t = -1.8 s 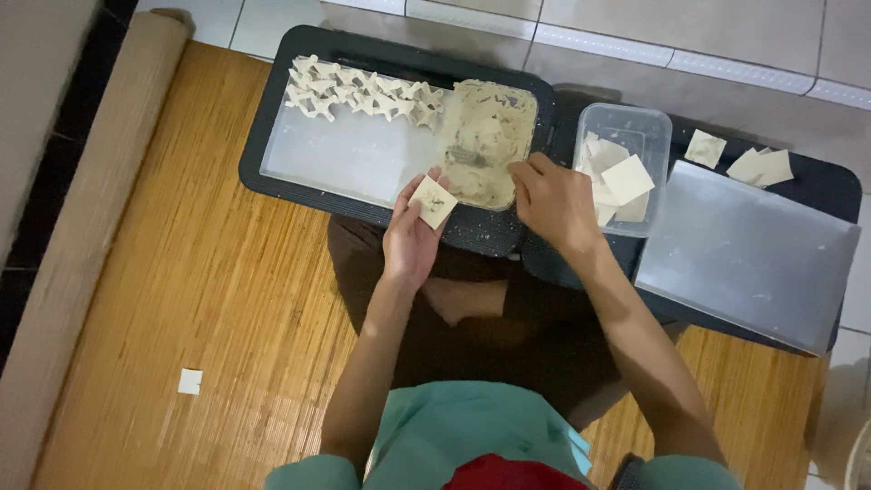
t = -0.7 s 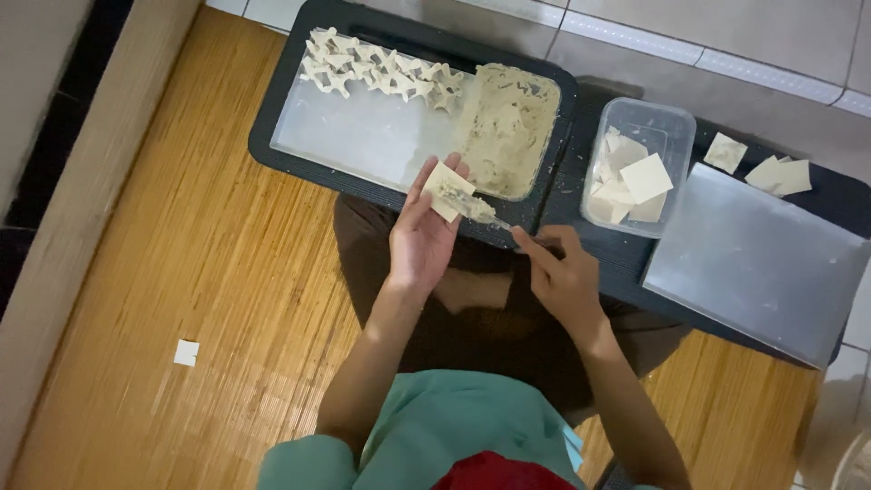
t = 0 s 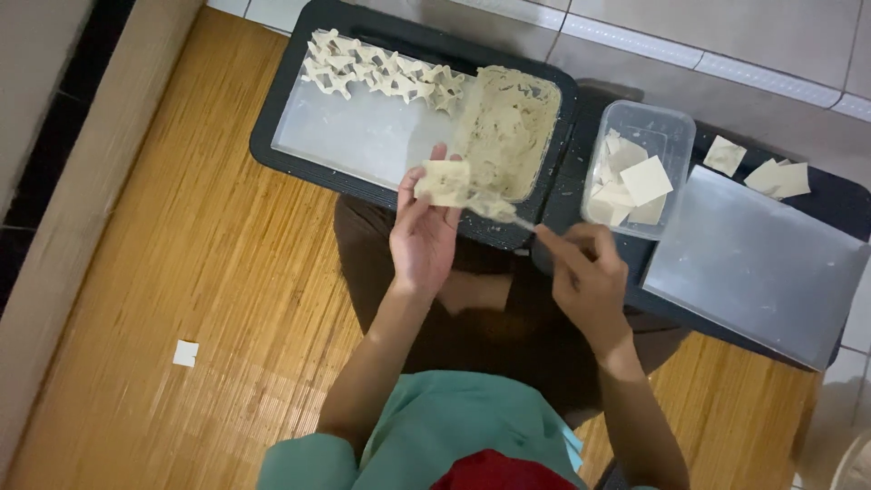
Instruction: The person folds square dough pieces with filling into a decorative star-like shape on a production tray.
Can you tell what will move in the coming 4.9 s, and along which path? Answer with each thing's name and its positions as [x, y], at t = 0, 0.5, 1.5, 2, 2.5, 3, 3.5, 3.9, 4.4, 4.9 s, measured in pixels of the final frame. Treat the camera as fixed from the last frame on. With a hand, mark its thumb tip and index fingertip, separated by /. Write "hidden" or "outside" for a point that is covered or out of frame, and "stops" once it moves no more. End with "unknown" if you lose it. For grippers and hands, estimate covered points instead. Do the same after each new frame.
square dough wrapper with filling: [444, 182] [464, 183] [459, 186] [457, 186] [447, 182] [443, 181] [436, 187] [445, 187] stops
metal fork: [516, 219] [539, 198] [525, 205] [517, 202] [520, 208] [519, 208] [556, 159] [531, 137] [525, 140] [526, 146]
left hand: [426, 193]/[422, 161] [447, 196]/[449, 166] [433, 191]/[440, 157] [432, 192]/[437, 157] [423, 191]/[423, 155] [420, 190]/[420, 154] [407, 191]/[416, 161] [421, 189]/[427, 161] [428, 187]/[433, 157] [431, 186]/[436, 155]
right hand: [563, 245]/[538, 229] [601, 219]/[574, 209] [574, 227]/[547, 215] [570, 225]/[543, 211] [574, 229]/[549, 221] [573, 224]/[546, 215] [590, 183]/[574, 168] [546, 143]/[542, 145] [546, 143]/[548, 156] [546, 150]/[535, 148]

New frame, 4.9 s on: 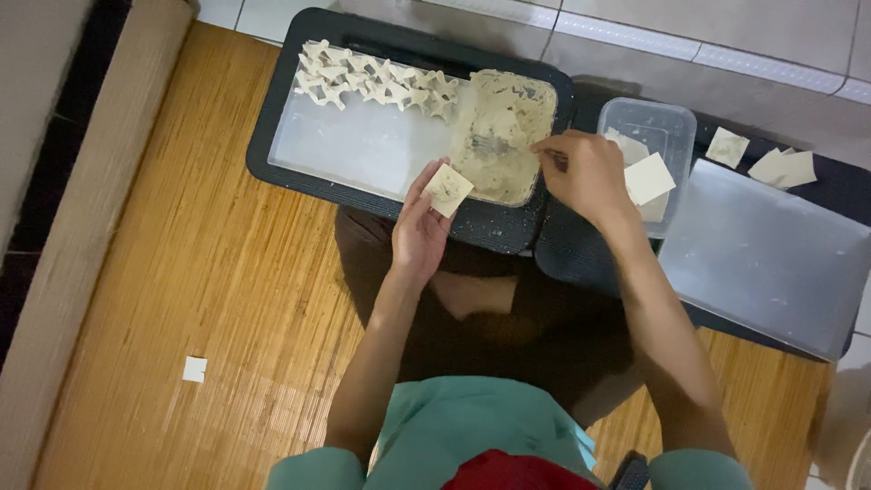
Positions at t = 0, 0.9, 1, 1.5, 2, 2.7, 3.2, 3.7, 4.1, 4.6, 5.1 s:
metal fork: [524, 150] [525, 153] [526, 153] [527, 152] [530, 152] [524, 170] [547, 169] [552, 149] [545, 156] [536, 134] [546, 165]
right hand: [544, 153]/[533, 151] [546, 156]/[536, 151] [546, 156]/[537, 151] [547, 156]/[537, 151] [552, 155]/[542, 148] [542, 181]/[534, 180] [572, 173]/[564, 174] [581, 161]/[568, 159] [578, 159]/[558, 162] [573, 146]/[558, 142] [571, 168]/[565, 167]

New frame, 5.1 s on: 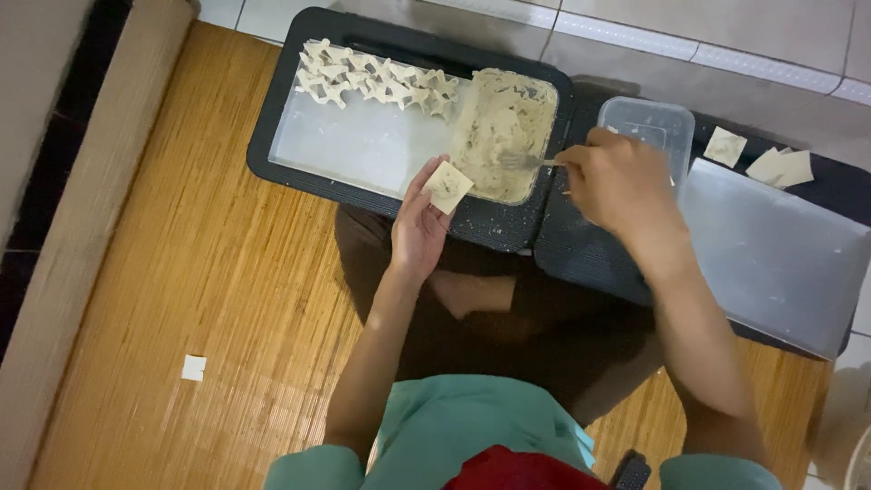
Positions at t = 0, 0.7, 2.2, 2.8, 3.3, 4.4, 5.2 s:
metal fork: [548, 162] [535, 131] [546, 150] [533, 156] [534, 157] [515, 179] [538, 151]
right hand: [573, 165]/[567, 164] [558, 138]/[553, 139] [568, 153]/[559, 154] [548, 156]/[545, 160] [554, 154]/[546, 151] [544, 183]/[532, 176] [564, 163]/[552, 158]

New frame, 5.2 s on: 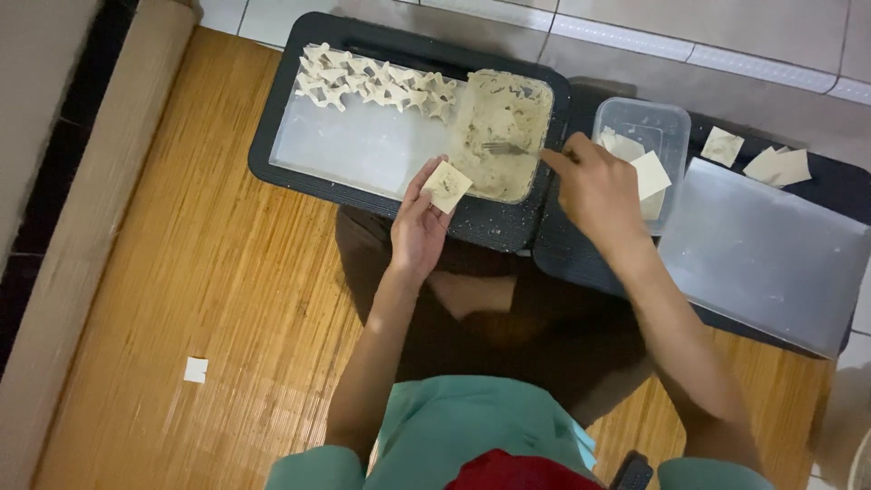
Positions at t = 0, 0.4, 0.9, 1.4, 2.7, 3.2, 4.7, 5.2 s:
square dough wrapper with filling: [446, 186] [447, 187] [446, 188] [461, 216] [496, 278] [510, 279] [542, 263] [546, 269]
metal fork: [533, 152] [541, 147] [530, 154] [558, 170] stops
left hand: [428, 192]/[432, 161] [428, 192]/[433, 160] [426, 191]/[433, 160] [450, 234]/[437, 184] [514, 302]/[465, 238] [523, 286]/[473, 235] [541, 285]/[547, 261] [551, 287]/[551, 273]
right hand: [560, 164]/[548, 159] [571, 152]/[562, 153] [561, 178]/[540, 165] [497, 232]/[492, 213] [521, 269]/[519, 256] [531, 262]/[519, 264] [545, 258]/[540, 250] [538, 268]/[536, 252]

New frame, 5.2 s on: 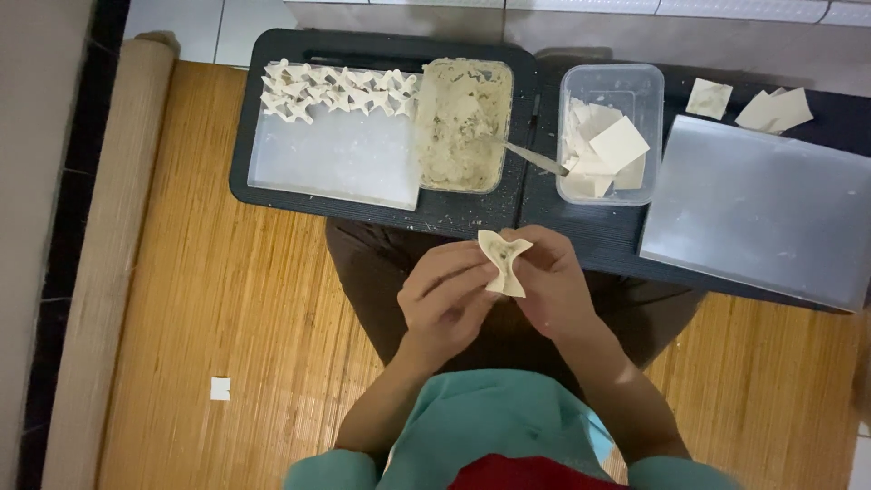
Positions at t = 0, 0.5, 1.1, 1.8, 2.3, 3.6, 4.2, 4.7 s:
left hand: [502, 280]/[497, 266] [497, 266]/[485, 253] [512, 265]/[497, 256] [503, 275]/[486, 261] [489, 268]/[471, 211] [492, 266]/[453, 232] [503, 282]/[465, 242] [503, 276]/[464, 242]
right hand: [504, 259]/[500, 242] [504, 251]/[504, 231] [510, 244]/[502, 234] [515, 251]/[520, 261] [516, 238]/[517, 243] [505, 271]/[513, 260] [511, 280]/[524, 246] [514, 268]/[529, 263]

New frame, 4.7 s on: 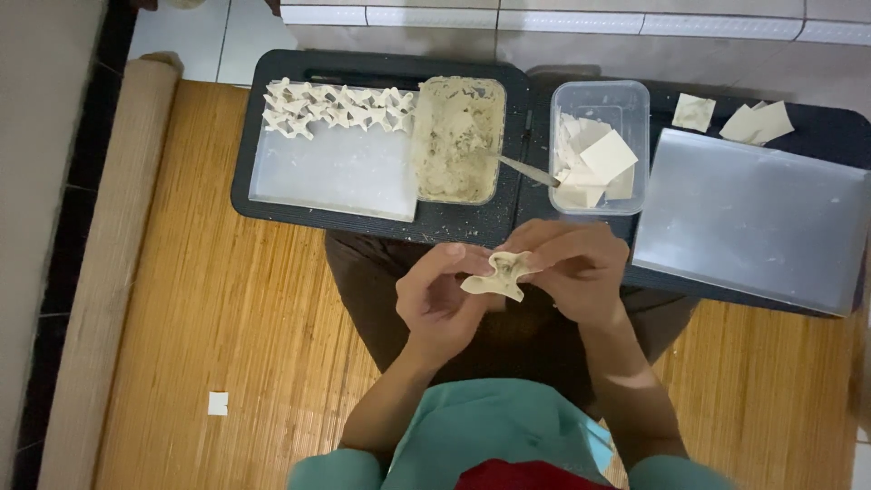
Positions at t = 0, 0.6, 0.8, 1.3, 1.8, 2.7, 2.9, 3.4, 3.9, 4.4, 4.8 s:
square dough wrapper with filling: [501, 275] [506, 265] [511, 263] [500, 249] [504, 254] [498, 250] [494, 250] [495, 251] [487, 250] [492, 253] [486, 248]
left hand: [499, 281]/[460, 248] [497, 266]/[493, 243] [494, 259]/[489, 244] [492, 253]/[482, 234] [492, 257]/[472, 245] [502, 256]/[475, 234] [494, 251]/[481, 224] [504, 253]/[487, 243] [500, 255]/[466, 230] [500, 253]/[474, 236] [489, 255]/[449, 226]
right hand: [508, 273]/[523, 268] [506, 254]/[512, 230] [512, 241]/[510, 233] [511, 251]/[506, 220] [505, 242]/[503, 223] [505, 262]/[498, 220] [502, 255]/[504, 219] [513, 239]/[507, 234] [503, 249]/[507, 233] [511, 242]/[516, 228] [506, 253]/[499, 236]

